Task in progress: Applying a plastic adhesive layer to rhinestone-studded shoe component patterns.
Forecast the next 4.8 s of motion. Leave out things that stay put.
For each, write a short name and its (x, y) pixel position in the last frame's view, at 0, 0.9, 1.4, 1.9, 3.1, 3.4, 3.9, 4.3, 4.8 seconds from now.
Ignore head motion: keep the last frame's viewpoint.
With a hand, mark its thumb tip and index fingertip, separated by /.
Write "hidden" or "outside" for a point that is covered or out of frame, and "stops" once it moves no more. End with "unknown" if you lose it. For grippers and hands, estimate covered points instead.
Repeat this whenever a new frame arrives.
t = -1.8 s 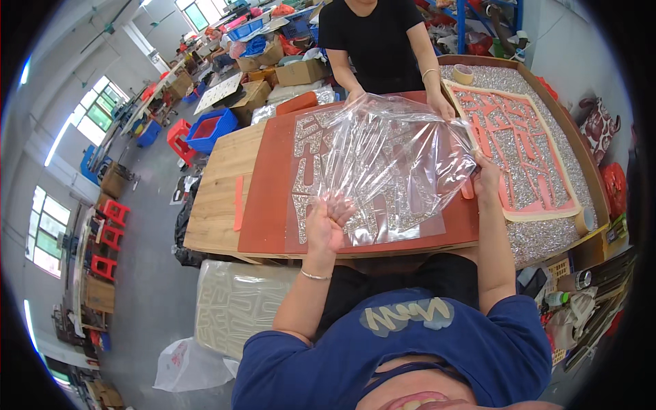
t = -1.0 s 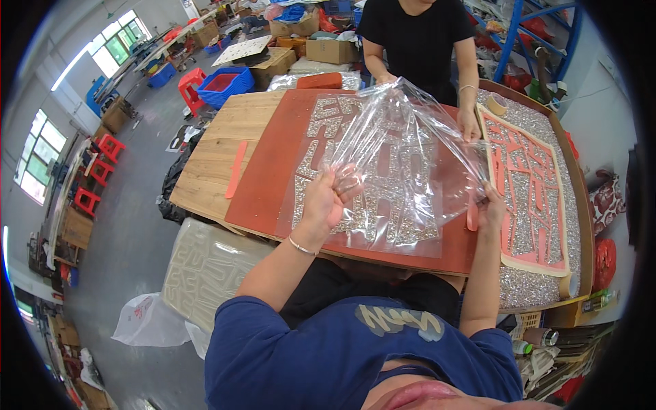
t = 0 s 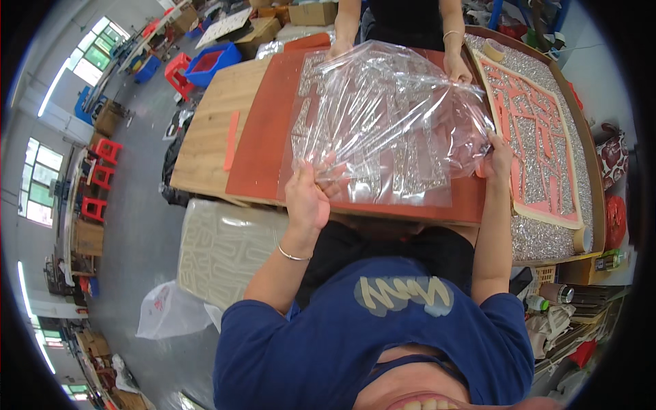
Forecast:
clear plastic adhesive film: (395, 118) (405, 115) (404, 92) (388, 90) (374, 70) (376, 77) (379, 55) (368, 43) (366, 54)
left hand: (303, 163)/(317, 154) (322, 163)/(333, 155) (324, 136)/(337, 132) (283, 158)/(298, 142) (315, 143)/(334, 129) (321, 140)/(338, 126) (322, 120)/(340, 104) (326, 95)/(341, 85) (321, 102)/(335, 93)
right hand: (490, 134)/(485, 130) (498, 132)/(493, 126) (493, 109)/(489, 105) (491, 111)/(493, 119) (480, 83)/(474, 82) (431, 112)/(424, 112) (437, 62)/(429, 63) outside (553, 182)/(528, 168)

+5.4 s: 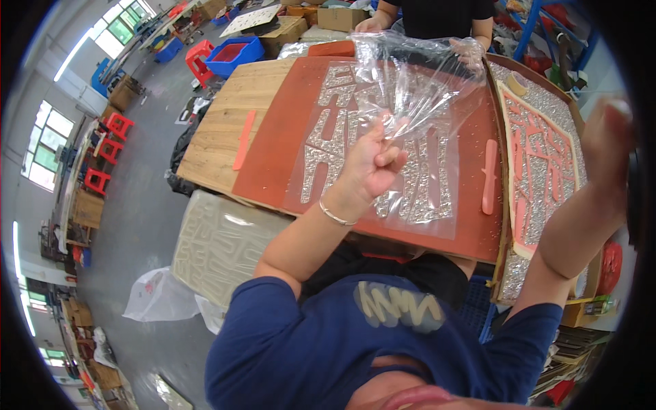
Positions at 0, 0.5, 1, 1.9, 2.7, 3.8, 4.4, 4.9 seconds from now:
clear plastic adhesive film: (415, 82) (422, 82) (411, 76) (406, 86) (377, 137) (386, 138) (396, 149) (386, 134)
left hand: (376, 121)/(387, 114) (376, 113)/(388, 106) (348, 118)/(371, 105) (334, 112)/(346, 111) (261, 145)/(275, 150) (253, 140)/(255, 156) (275, 185)/(273, 195) (300, 191)/(296, 196)
right hand: (546, 172)/(525, 136) (483, 122)/(482, 120) (465, 88)/(458, 89) (474, 102)/(472, 111) (461, 161)/(459, 167) (463, 173)/(460, 179) (474, 183)/(471, 190) (486, 158)/(481, 159)

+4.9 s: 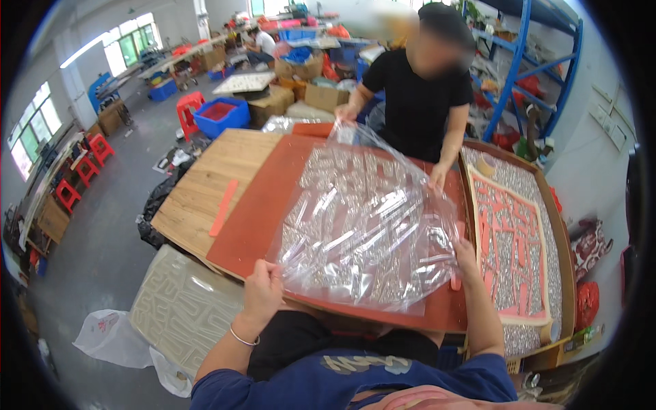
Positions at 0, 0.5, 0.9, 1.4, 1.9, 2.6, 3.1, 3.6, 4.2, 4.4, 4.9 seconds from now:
clear plastic adhesive film: (364, 220) (359, 224) (358, 235) (366, 231) (355, 227) (357, 239) (351, 229) (349, 231) (356, 224) stops
left hand: (280, 268)/(275, 273) (266, 271)/(262, 278) (243, 271)/(240, 280) (259, 274)/(255, 282) (263, 278)/(258, 283) (249, 268)/(247, 274) (268, 276)/(263, 279) (263, 279)/(260, 286) (268, 281)/(265, 287) (262, 277)/(261, 284) (262, 277)/(262, 287)
right hand: (454, 239)/(450, 240) (455, 235)/(451, 241) (451, 255)/(447, 261) (448, 251)/(444, 257) (452, 238)/(448, 243) (452, 262)/(448, 268) (451, 242)/(447, 246) (456, 249)/(451, 254) (452, 245)/(449, 250) (452, 254)/(449, 259) (447, 252)/(446, 257)

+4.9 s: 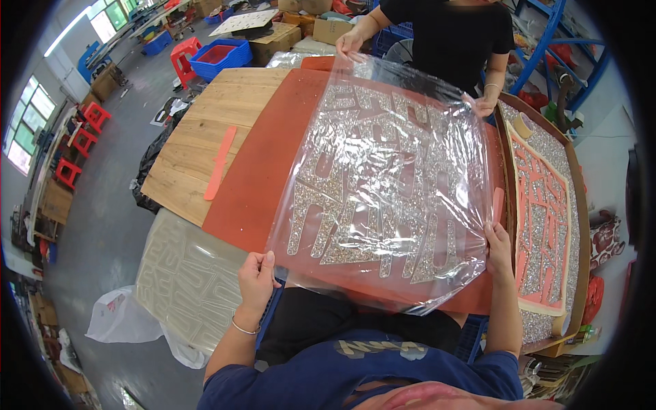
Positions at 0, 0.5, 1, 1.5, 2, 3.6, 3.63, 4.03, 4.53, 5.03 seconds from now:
clear plastic adhesive film: (384, 182) (385, 187) (384, 182) (374, 202) (370, 206) (398, 189) (399, 188) (406, 180) (405, 177) (406, 174)
left hand: (270, 253)/(271, 263) (265, 253)/(266, 264) (271, 244)/(276, 254) (276, 241)/(276, 243) (272, 239)/(265, 244) (443, 230)/(439, 196) (444, 236)/(441, 201) (443, 247)/(435, 224) (420, 203)/(420, 205) (427, 205)/(428, 203)
right hand: (488, 225)/(485, 230) (489, 229)/(485, 226) (487, 206)/(484, 204) (487, 197)/(483, 196) (476, 205)/(474, 202) (465, 224)/(463, 225) (467, 223)/(464, 224) (463, 207)/(457, 204) (442, 230)/(439, 227) (433, 218)/(431, 216)

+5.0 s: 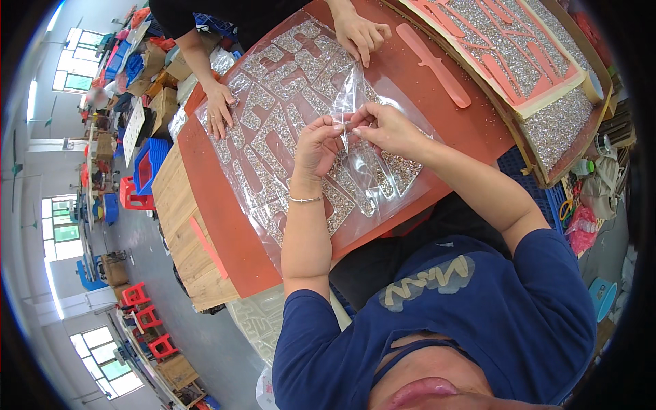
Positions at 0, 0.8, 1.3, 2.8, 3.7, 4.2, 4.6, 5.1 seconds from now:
clear plastic adhesive film: (292, 128) (289, 134) (292, 153) (293, 147) (302, 152) (297, 155) (282, 156) (280, 155)
left hand: (338, 127)/(337, 125) (332, 117)/(338, 116) (336, 123)/(343, 125) (368, 192)/(367, 187) (376, 195)/(376, 186) (379, 196)/(374, 187) stops
right hand: (356, 129)/(355, 127) (356, 106)/(358, 99) (388, 197)/(383, 190) (382, 194)/(371, 187) (388, 195)/(375, 185) stops

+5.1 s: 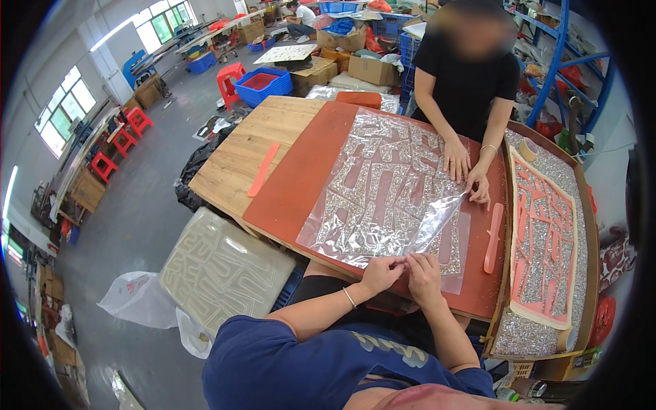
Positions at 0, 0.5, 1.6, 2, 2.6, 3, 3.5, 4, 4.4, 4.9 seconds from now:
clear plastic adhesive film: (387, 187) (395, 197) (400, 199) (399, 201) (398, 200) (397, 199) (394, 196) stops
left hand: (404, 265)/(405, 258) (398, 258)/(396, 261) (400, 263)/(393, 245) (400, 264)/(389, 234) (400, 270)/(396, 233) (400, 267)/(391, 234) (400, 269)/(397, 234) (401, 267)/(403, 251) (405, 270)/(406, 253) (409, 267)/(409, 261)
right hand: (410, 267)/(410, 258) (445, 243)/(456, 220) (407, 266)/(410, 259) (407, 265)/(408, 255) (408, 268)/(410, 260) (408, 271)/(411, 262) (409, 268)/(412, 262) (410, 269)/(413, 261) (415, 269)/(418, 263) (420, 268)/(424, 264)

